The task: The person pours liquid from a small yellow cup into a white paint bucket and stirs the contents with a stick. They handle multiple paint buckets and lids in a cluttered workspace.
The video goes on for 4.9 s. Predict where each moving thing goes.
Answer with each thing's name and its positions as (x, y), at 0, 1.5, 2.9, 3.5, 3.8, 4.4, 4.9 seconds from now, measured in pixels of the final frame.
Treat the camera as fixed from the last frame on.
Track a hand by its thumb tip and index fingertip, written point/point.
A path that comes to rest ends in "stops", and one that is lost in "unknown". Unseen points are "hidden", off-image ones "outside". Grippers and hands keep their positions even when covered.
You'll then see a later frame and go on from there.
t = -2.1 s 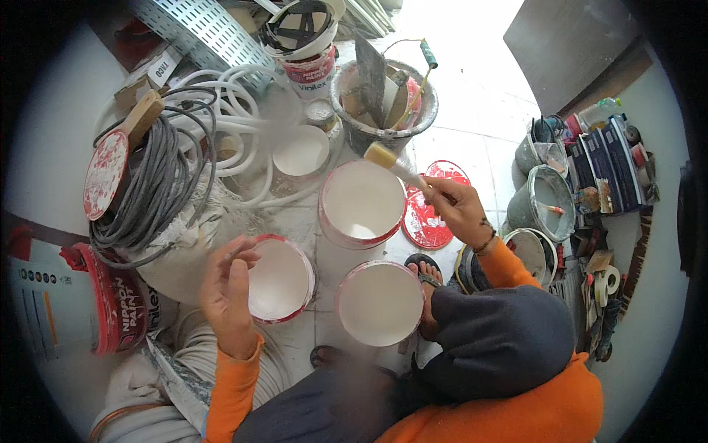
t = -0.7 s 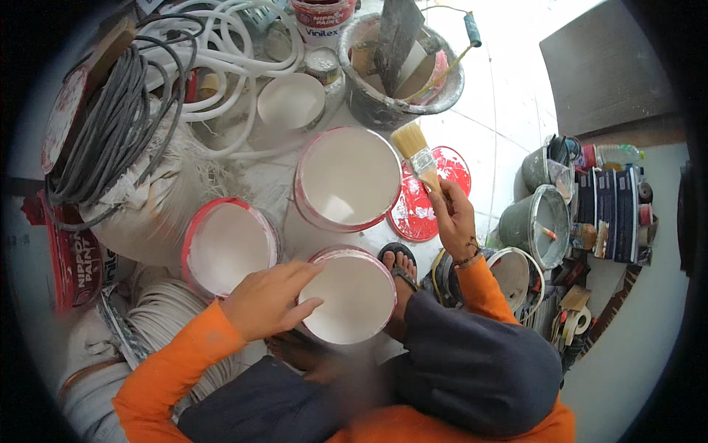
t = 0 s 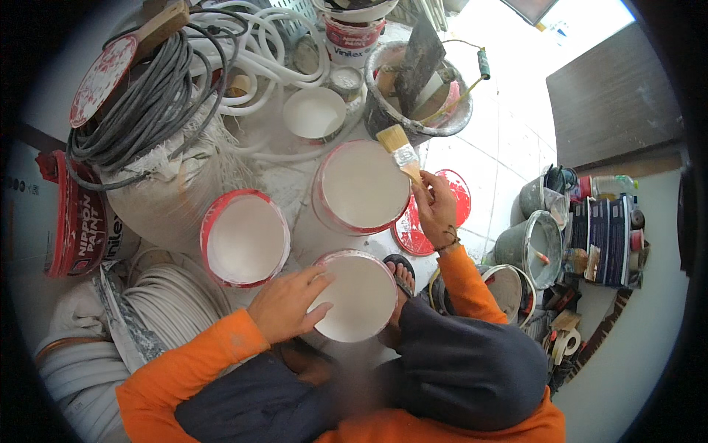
red bucket lid: (451, 195) (445, 198) (254, 232) (246, 244) (254, 239) (261, 240) (265, 241)
left hand: (329, 308)/(331, 278) (200, 225)/(196, 205) (216, 257)/(220, 251) (208, 240)/(203, 230) (207, 226)/(212, 226) (212, 227)/(218, 239) (207, 221)/(212, 224)
right hand: (416, 188)/(421, 175) (450, 219)/(471, 223) (302, 271)/(281, 267) (291, 263)/(272, 256) (231, 193)/(241, 187) (245, 187)/(256, 187) (224, 201)/(239, 191)

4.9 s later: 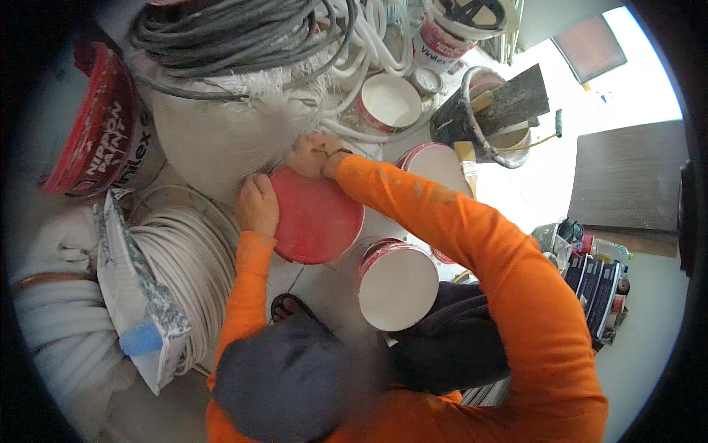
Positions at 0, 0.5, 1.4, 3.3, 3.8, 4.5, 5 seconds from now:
red bucket lid: (313, 215) (311, 230) (319, 219) (417, 241) stops
small yellow-rimmed cup: hidden hidden hidden (526, 301) (520, 291) (552, 293) (560, 274)
left hand: (259, 178)/(258, 183) (282, 212)/(277, 184) (297, 180)/(285, 156) (512, 271)/(520, 225) (465, 253)/(497, 241) (465, 260)/(501, 250) (454, 279)/(491, 264)
right hand: (279, 162)/(293, 156) (286, 200)/(283, 171) (339, 217)/(325, 181) (541, 286)/(544, 286) (511, 291)/(528, 292) (537, 294)/(553, 293) (540, 277)/(564, 267)

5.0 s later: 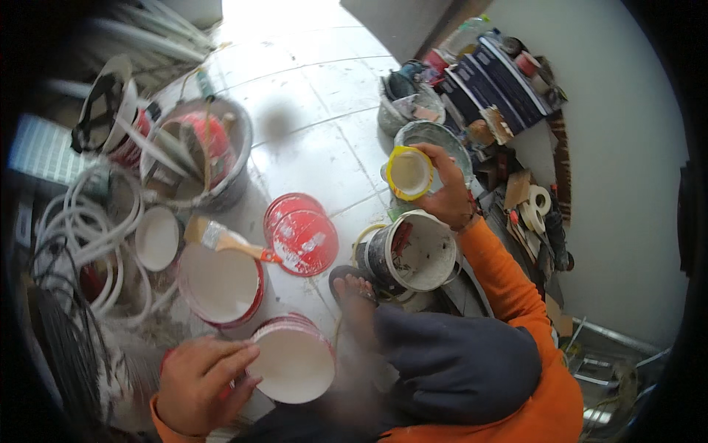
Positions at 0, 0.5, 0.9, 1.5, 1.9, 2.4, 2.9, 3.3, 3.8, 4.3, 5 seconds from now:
small yellow-rimmed cup: (408, 173) (331, 315) (325, 322) (448, 146) (433, 167) (426, 172) (435, 176) (463, 168) (433, 171) (430, 173) (436, 153)
left hand: (251, 385)/(251, 354) (242, 383)/(231, 352) (240, 393)/(227, 361) (242, 385)/(233, 352) (235, 369)/(226, 336) (232, 370)/(222, 336) (235, 377)/(227, 343) (238, 381)/(229, 348) (243, 380)/(235, 347) (242, 379)/(233, 345) (243, 386)/(235, 352)
right hand: (400, 190)/(413, 147) (348, 322)/(320, 289) (343, 331)/(310, 296) (439, 159)/(453, 136) (431, 179)/(438, 156) (432, 182)/(426, 163) (443, 181)/(427, 168) (472, 163)/(463, 151) (444, 175)/(435, 159) (432, 185)/(431, 167) (425, 171)/(433, 140)

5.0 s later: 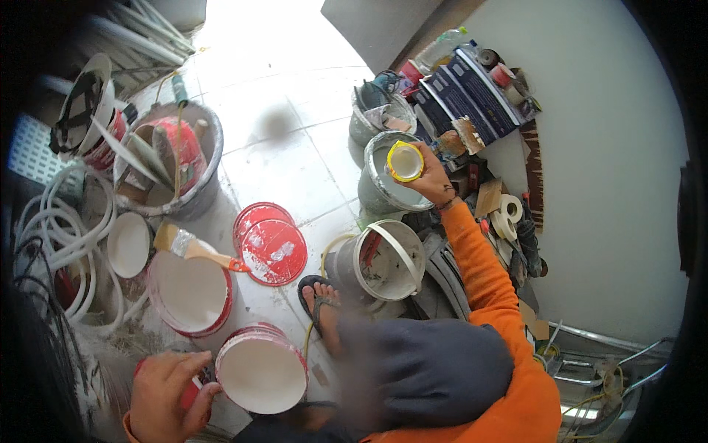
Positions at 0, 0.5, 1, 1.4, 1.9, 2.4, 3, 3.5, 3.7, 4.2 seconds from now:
small yellow-rimmed cup: (405, 162) (325, 287) (292, 366) (294, 366) (292, 367) (353, 203) (394, 179) (259, 355) (265, 358) (403, 164)
left hand: (213, 392)/(204, 359) (194, 389)/(176, 354) (210, 407)/(189, 372) (215, 406)/(194, 371) (215, 405)/(197, 367) (210, 419)/(186, 374) (207, 406)/(186, 361) (206, 413)/(187, 368) (210, 412)/(192, 372) (199, 422)/(176, 378)
right hand: (395, 180)/(403, 149) (333, 309)/(299, 270) (316, 358)/(270, 355) (314, 361)/(273, 354) (313, 361)/(272, 353) (356, 228)/(345, 188) (378, 199)/(382, 163) (289, 359)/(257, 353) (287, 358)/(263, 347) (411, 179)/(414, 161)

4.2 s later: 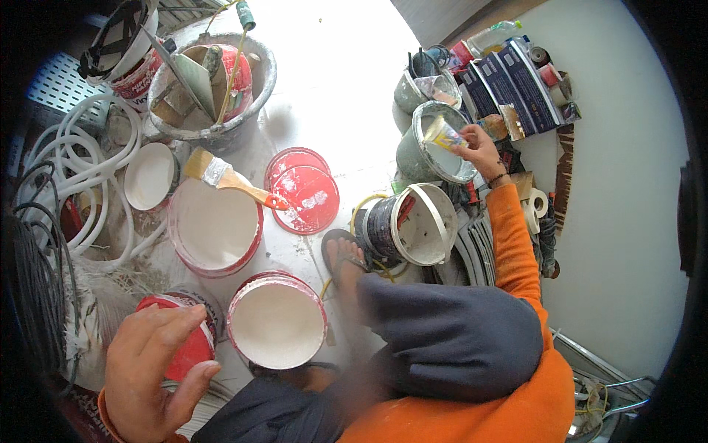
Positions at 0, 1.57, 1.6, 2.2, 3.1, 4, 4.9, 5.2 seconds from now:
small yellow-rimmed cup: (444, 135) hidden hidden hidden hidden hidden (447, 159) (447, 159)
red-rimmed white paint bucket with red handle: (278, 322) (278, 322) (278, 322) (278, 322) (278, 322) (278, 322) (282, 320) (263, 327)
left hand: (215, 377)/(196, 321) (216, 416)/(239, 392) (218, 415)/(240, 391) (249, 399)/(255, 376) (244, 397)/(248, 385) (245, 354)/(247, 338) (260, 366)/(253, 347) (241, 364)/(242, 354)
right hand: (451, 151)/(455, 134) (228, 204)/(182, 163) (225, 210)/(177, 168) (278, 229)/(237, 179) (304, 290)/(278, 254) (314, 252)/(314, 239) (334, 261)/(324, 250) (303, 352)/(274, 329)

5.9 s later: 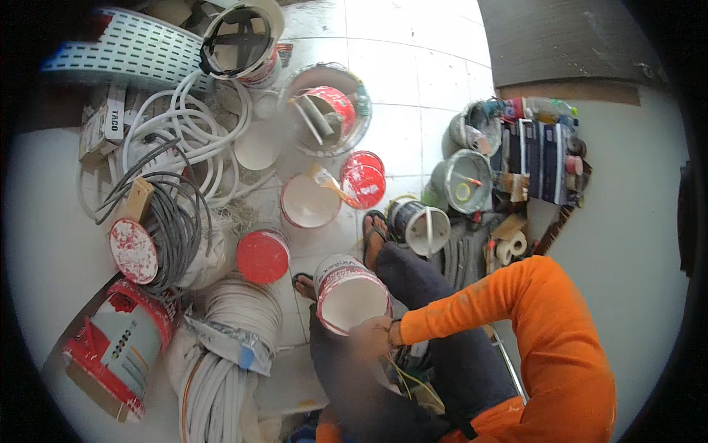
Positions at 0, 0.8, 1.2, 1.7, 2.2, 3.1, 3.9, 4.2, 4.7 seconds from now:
red-rimmed white paint bucket with red handle: (352, 299) (574, 127) (485, 38) outside (326, 10) stops
gray rectangular metal stick: hidden hidden (220, 26) (220, 26) (220, 26) (214, 21) outside outside outside
left hand: (322, 395)/(322, 394) (346, 348)/(342, 341) (396, 288)/(392, 288) (444, 207)/(437, 211) (507, 110)/(493, 121) (444, 11)/(436, 20) (477, 43)/(466, 56) (484, 44)/(472, 61) (492, 38)/(470, 65)
right hand: (355, 354)/(359, 348) (569, 181)/(561, 171) (490, 60)/(492, 62) (401, 14)/(397, 17) (355, 23)/(348, 28) (219, 47)/(228, 28) outside outside outside

